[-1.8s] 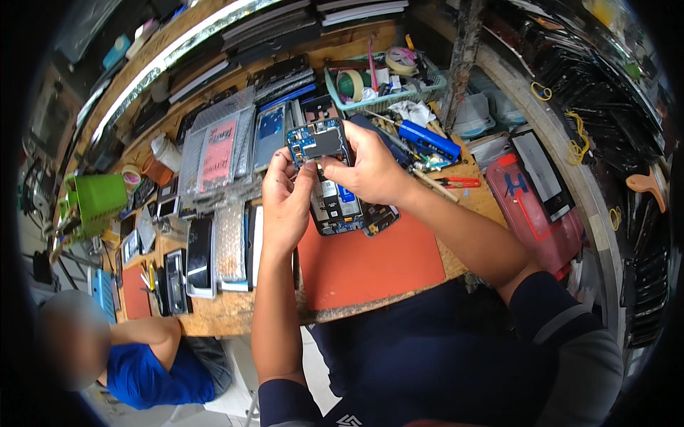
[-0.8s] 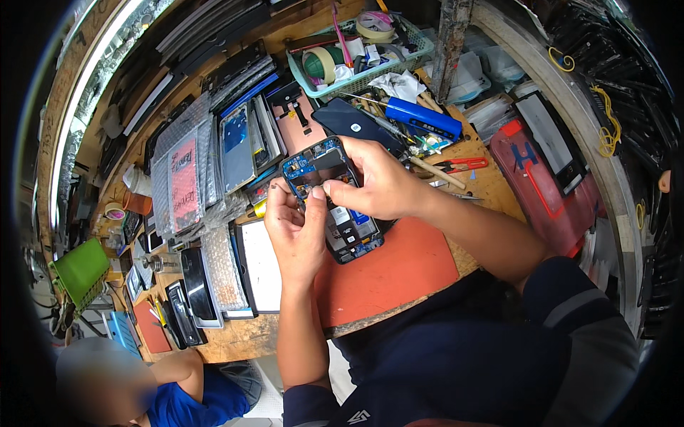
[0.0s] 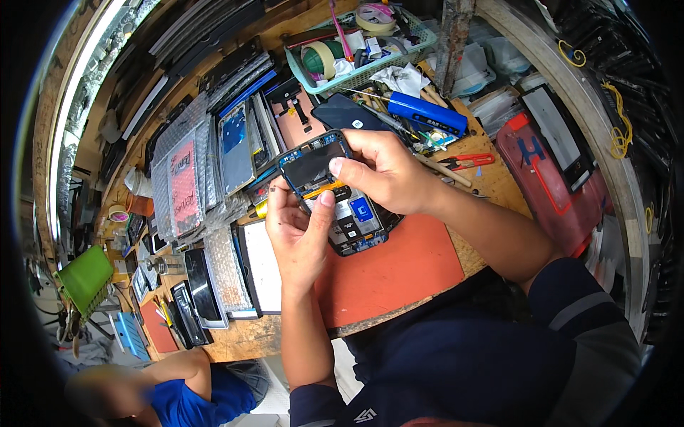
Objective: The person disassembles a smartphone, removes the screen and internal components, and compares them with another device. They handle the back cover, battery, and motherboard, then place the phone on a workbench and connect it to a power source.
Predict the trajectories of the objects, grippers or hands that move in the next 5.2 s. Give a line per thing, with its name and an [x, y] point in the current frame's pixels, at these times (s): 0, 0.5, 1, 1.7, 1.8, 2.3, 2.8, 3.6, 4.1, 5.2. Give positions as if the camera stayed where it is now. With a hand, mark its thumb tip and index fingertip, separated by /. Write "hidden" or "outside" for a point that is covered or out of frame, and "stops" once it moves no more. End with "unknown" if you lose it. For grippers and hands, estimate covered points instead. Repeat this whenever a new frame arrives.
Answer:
opened smartphone with cracked screen: [335, 194] [333, 198] [331, 200] [324, 198] [324, 199] [320, 200] [317, 203] [337, 184] [316, 195] [304, 226]
left hand: [329, 195]/[309, 172] [319, 189]/[308, 178] [317, 191]/[307, 180] [323, 186]/[303, 173] [324, 187]/[305, 176] [317, 183]/[300, 169] [325, 185]/[299, 173] [312, 187]/[302, 159] [271, 199]/[275, 167] [280, 207]/[287, 198]
right hand: [331, 170]/[332, 173] [329, 191]/[314, 171] [323, 190]/[314, 170] [326, 186]/[328, 182] [326, 187]/[328, 183] [331, 180]/[321, 182] [329, 188]/[326, 185] [327, 167]/[315, 122] [340, 186]/[294, 190] [321, 221]/[315, 218]

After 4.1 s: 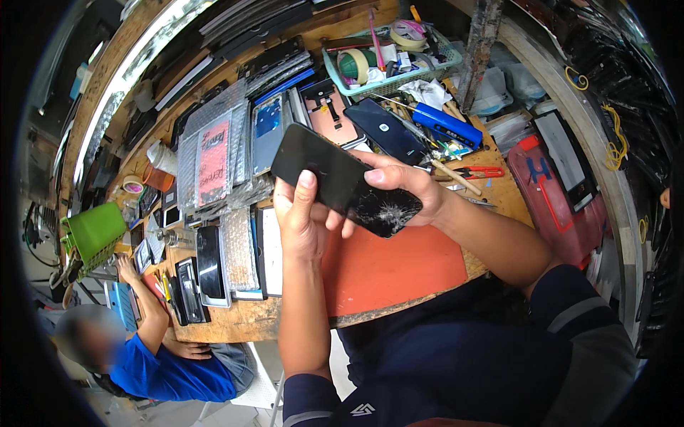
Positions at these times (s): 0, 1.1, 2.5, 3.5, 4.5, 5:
opened smartphone with cracked screen: [344, 181] [327, 210] [341, 200] stops
left hand: [303, 178]/[308, 152] [308, 189]/[313, 184] [342, 166]/[340, 163] [340, 166]/[340, 168] [343, 166]/[340, 168] [338, 172]/[340, 174]
right hand: [367, 174]/[323, 175] [344, 206]/[339, 204] [369, 182]/[366, 183] [370, 179]/[366, 181] [369, 184]/[366, 185] [368, 185]/[363, 186]

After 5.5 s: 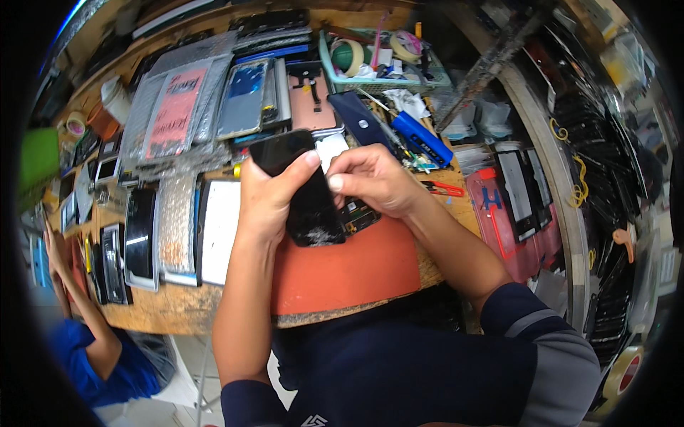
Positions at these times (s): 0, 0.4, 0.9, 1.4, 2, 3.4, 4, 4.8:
opened smartphone with cracked screen: [301, 188] [294, 191] [296, 191] [300, 188] [287, 177] [288, 175] [294, 172] [320, 191]
intact black smartphone: hidden hidden hidden hidden hidden [318, 132] [321, 134] [345, 172]
left hand: [318, 154]/[310, 151] [304, 159]/[293, 153] [308, 160]/[296, 157] [317, 156]/[308, 154] [291, 135]/[286, 136] [256, 129]/[280, 115] [264, 135]/[283, 116] [302, 154]/[314, 147]
right hand: [333, 182]/[327, 184] [322, 186]/[316, 190] [323, 186]/[316, 188] [331, 181]/[324, 184] [336, 153]/[328, 155] [339, 138]/[337, 96] [339, 165]/[338, 99] [352, 133]/[350, 133]

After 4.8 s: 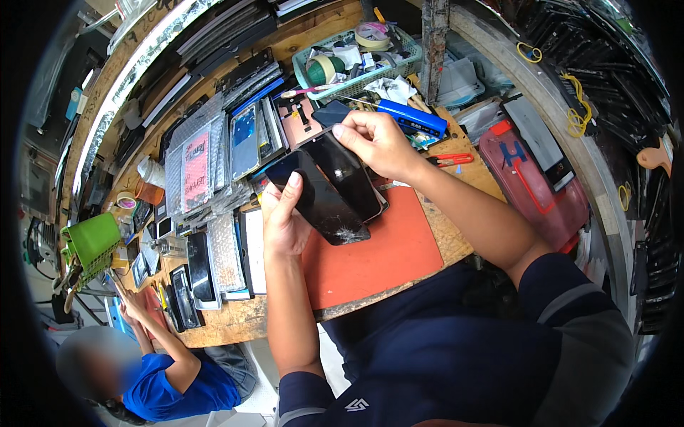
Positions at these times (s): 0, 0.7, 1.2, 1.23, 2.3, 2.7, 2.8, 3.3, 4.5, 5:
opened smartphone with cracked screen: [318, 199] [288, 198] [296, 199] [295, 198] [293, 198] [301, 199] [303, 197] [305, 193] [287, 198] [296, 193]
intact black smartphone: [342, 175] [303, 166] [309, 165] [308, 165] [308, 164] [317, 165] [321, 164] [325, 159] [302, 168] [314, 160]
left hand: [292, 175]/[304, 165] [249, 178]/[260, 163] [252, 182]/[266, 164] [248, 182]/[263, 164] [252, 179]/[267, 158] [262, 178]/[274, 160] [267, 176]/[278, 160] [268, 172]/[280, 158] [245, 180]/[260, 165] [247, 176]/[263, 156]
right hand: [335, 140]/[337, 140] [338, 196]/[307, 134] [328, 185]/[313, 148] [328, 185]/[313, 147] [333, 172]/[324, 168] [329, 169]/[330, 165] [333, 165]/[333, 164] [331, 165]/[330, 160] [346, 203]/[312, 140] [343, 175]/[309, 135]

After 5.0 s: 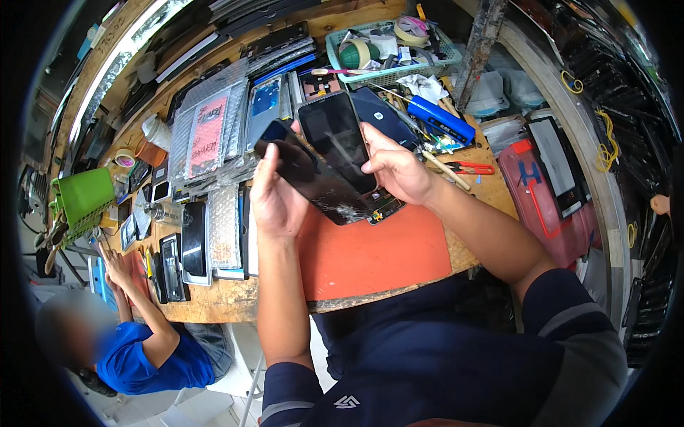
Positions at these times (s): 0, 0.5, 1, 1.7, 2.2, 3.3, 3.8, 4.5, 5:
opened smartphone with cracked screen: [313, 175] [309, 182] [301, 191] [299, 193] [304, 195] stops
left hand: [263, 149]/[284, 130] [262, 150]/[292, 148] [247, 154]/[277, 141] [243, 155]/[275, 157] [248, 156]/[280, 151] [252, 158]/[283, 164] [252, 157]/[283, 164] [251, 158]/[282, 145] unknown
right hand: [366, 163]/[335, 116] [348, 148]/[338, 129] [359, 163]/[331, 128] [363, 162]/[331, 141] [357, 150]/[332, 136] [361, 138]/[337, 147] [357, 155]/[339, 150] [360, 170]/[339, 151] [357, 154]/[337, 145]

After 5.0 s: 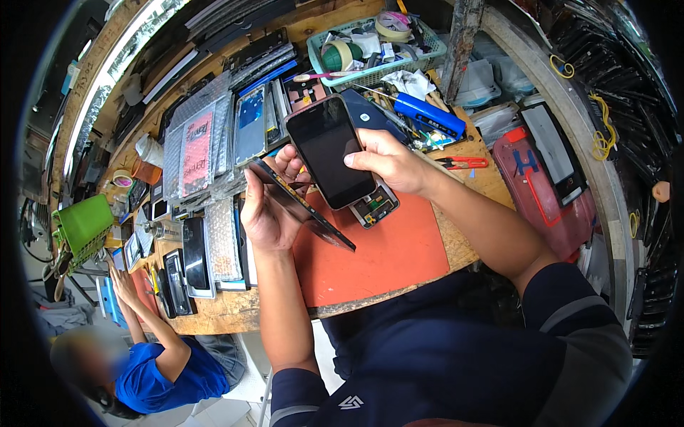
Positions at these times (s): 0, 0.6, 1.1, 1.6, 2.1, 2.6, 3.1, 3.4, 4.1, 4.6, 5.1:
right hand: [344, 160]/[324, 152] [349, 171]/[329, 157] [345, 166]/[326, 158] [343, 159]/[322, 153] [354, 174]/[329, 158] [344, 159]/[323, 154] [354, 177]/[327, 158] [343, 166]/[324, 156] [349, 158]/[326, 155] stops

